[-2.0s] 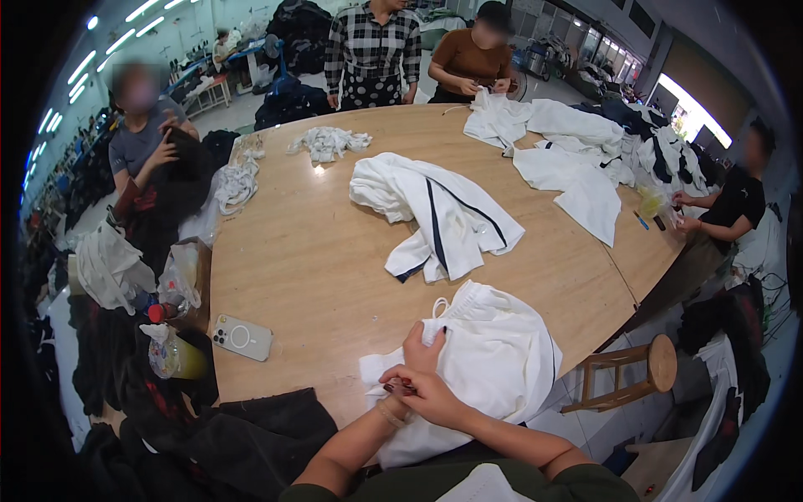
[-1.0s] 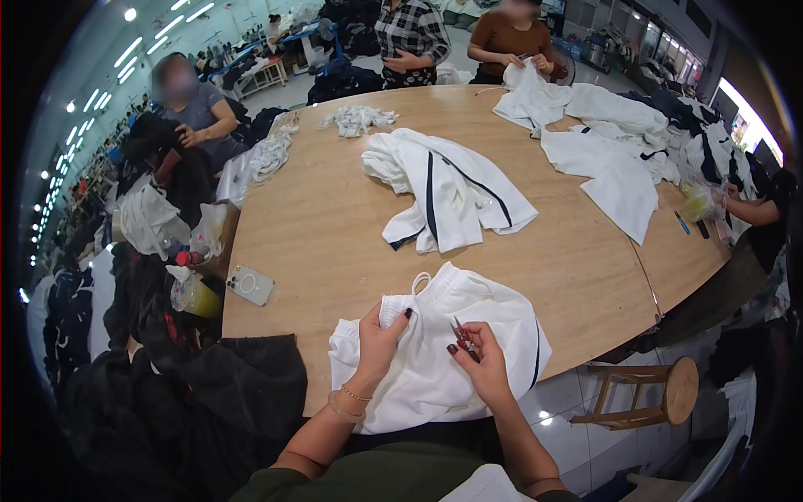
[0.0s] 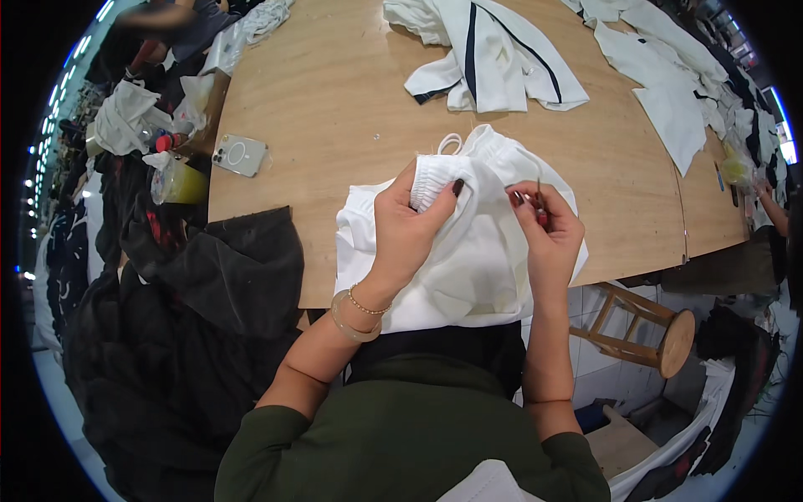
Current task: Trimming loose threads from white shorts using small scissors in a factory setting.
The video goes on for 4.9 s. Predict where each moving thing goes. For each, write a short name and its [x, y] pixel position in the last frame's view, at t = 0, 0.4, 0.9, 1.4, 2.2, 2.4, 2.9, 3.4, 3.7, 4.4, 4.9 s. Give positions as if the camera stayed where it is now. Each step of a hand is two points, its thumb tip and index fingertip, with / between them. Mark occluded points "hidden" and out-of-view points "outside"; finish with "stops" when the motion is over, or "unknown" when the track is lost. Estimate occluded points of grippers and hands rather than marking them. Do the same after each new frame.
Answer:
small red thread snips: [541, 208] [535, 187] [545, 224] [583, 188] [517, 212] [516, 211] [515, 207] [524, 222] [522, 217] [513, 222] [529, 217]
left hand: [454, 191]/[455, 178] [472, 220]/[474, 205] [456, 221]/[466, 199] [456, 230]/[463, 213] [472, 228]/[470, 216] [472, 228]/[471, 215] [471, 226]/[471, 212] [462, 208]/[468, 213] [464, 208]/[470, 213] [463, 206]/[462, 222] [465, 221]/[472, 219]
right hand: [518, 201]/[516, 189] [511, 178]/[510, 172] [518, 225]/[530, 202] [567, 174]/[562, 171] [509, 228]/[516, 192] [506, 228]/[513, 191] [501, 215]/[505, 191] [515, 229]/[526, 212] [511, 225]/[523, 209] [505, 229]/[515, 209] [518, 232]/[529, 207]

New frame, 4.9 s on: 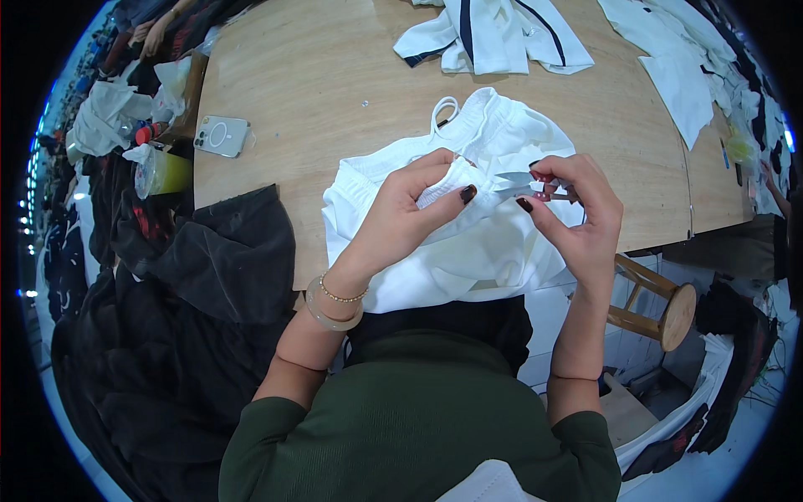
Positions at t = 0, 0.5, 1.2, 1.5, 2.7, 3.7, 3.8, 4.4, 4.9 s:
small red thread snips: [536, 187] [528, 188] [523, 193] [525, 193] [514, 193] [523, 201] [523, 201] [522, 200] [515, 207]
left hand: [464, 192]/[472, 188] [463, 203]/[470, 196] [461, 206]/[470, 197] [462, 209]/[469, 202] [462, 215]/[475, 213] [469, 202]/[471, 207] [470, 203]/[471, 208] stops
right hand: [523, 203]/[536, 176] [519, 200]/[531, 174] [517, 205]/[527, 178] [519, 206]/[528, 179] [499, 215]/[508, 181] [517, 214]/[519, 192] [517, 216]/[520, 191] [513, 217]/[516, 192] [505, 223]/[509, 200]

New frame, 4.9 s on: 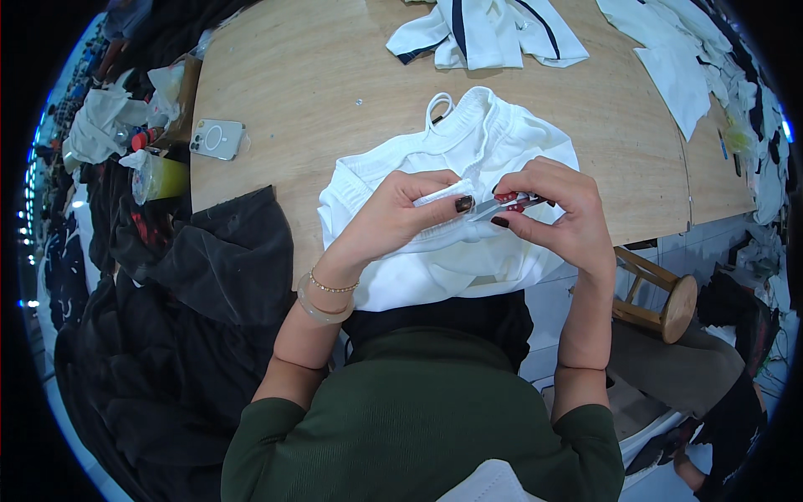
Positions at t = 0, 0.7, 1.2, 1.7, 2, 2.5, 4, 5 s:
white drawstring shorts: [459, 223] [459, 223] [462, 208] [456, 204] [457, 203] [455, 204] [457, 211] [462, 223]
small red thread snips: [511, 202] [507, 204] [532, 172] [525, 188] [526, 187] [523, 189] [521, 197] [533, 196]
left hand: [463, 205]/[469, 205] [460, 199]/[465, 207] [473, 226]/[470, 201] [470, 222]/[472, 198] [471, 221]/[470, 199] [475, 223]/[479, 198] [471, 238]/[478, 206] [464, 213]/[461, 204]
right hand: [502, 218]/[504, 195] [499, 222]/[502, 195] [502, 159]/[501, 153] [508, 204]/[522, 171] [510, 203]/[523, 170] [509, 206]/[520, 173] [510, 216]/[517, 184] [498, 196]/[505, 167]

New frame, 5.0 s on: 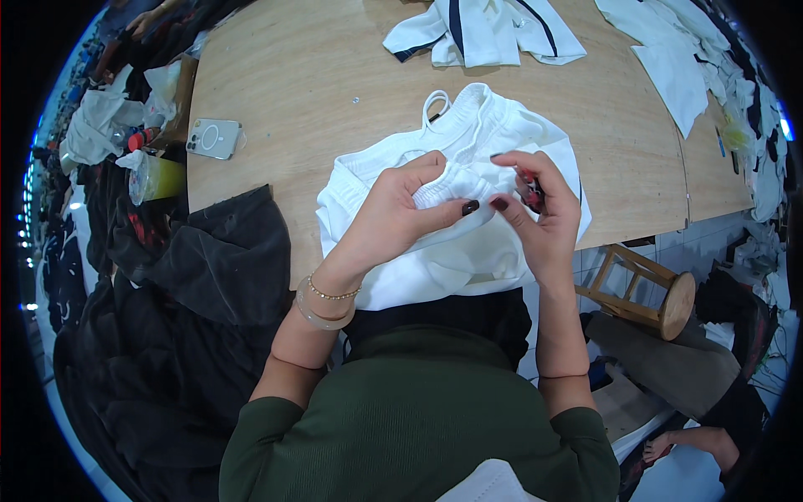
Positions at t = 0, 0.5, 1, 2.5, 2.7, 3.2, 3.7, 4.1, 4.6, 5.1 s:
small red thread snips: [533, 193] [528, 179] [521, 181] [513, 185] [515, 182] [544, 188] [555, 189] [558, 154] [548, 162] [525, 193]
left hand: [464, 211]/[461, 201] [462, 205]/[471, 196] [464, 201]/[470, 194] [462, 202]/[467, 197] [461, 204]/[468, 198] [463, 195]/[465, 197] [458, 175]/[438, 201] [463, 184]/[445, 199] [464, 184]/[454, 197] [464, 185]/[455, 199]
right hand: [499, 193]/[506, 164] [517, 185]/[530, 165] [507, 189]/[523, 167] [503, 193]/[517, 169] [501, 195]/[514, 172] [501, 210]/[510, 169] [525, 179]/[523, 170] [523, 169]/[529, 155] [515, 174]/[524, 166] [515, 207]/[536, 187]

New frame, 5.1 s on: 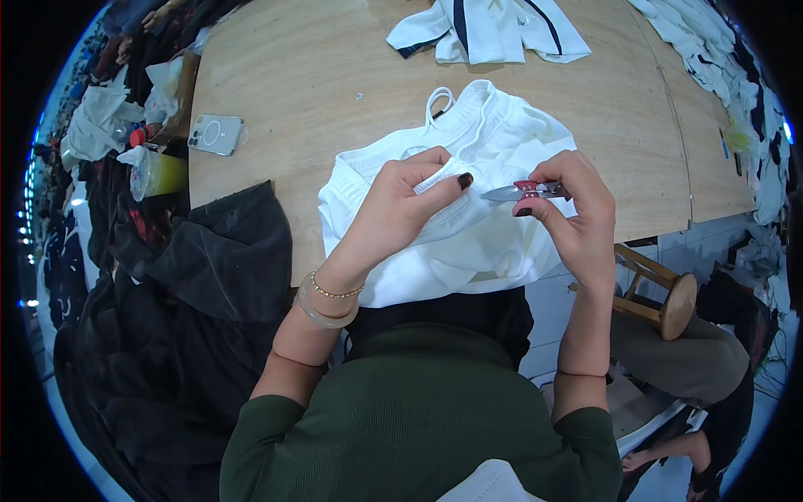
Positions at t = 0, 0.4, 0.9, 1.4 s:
small red thread snips: [527, 191] [519, 190] [523, 185] [586, 125]
left hand: [465, 183]/[456, 197] [466, 182]/[453, 196] [451, 160]/[442, 195] [461, 156]/[466, 186]
right hand: [517, 205]/[538, 185] [508, 206]/[529, 180] [512, 203]/[535, 177] [550, 140]/[533, 132]

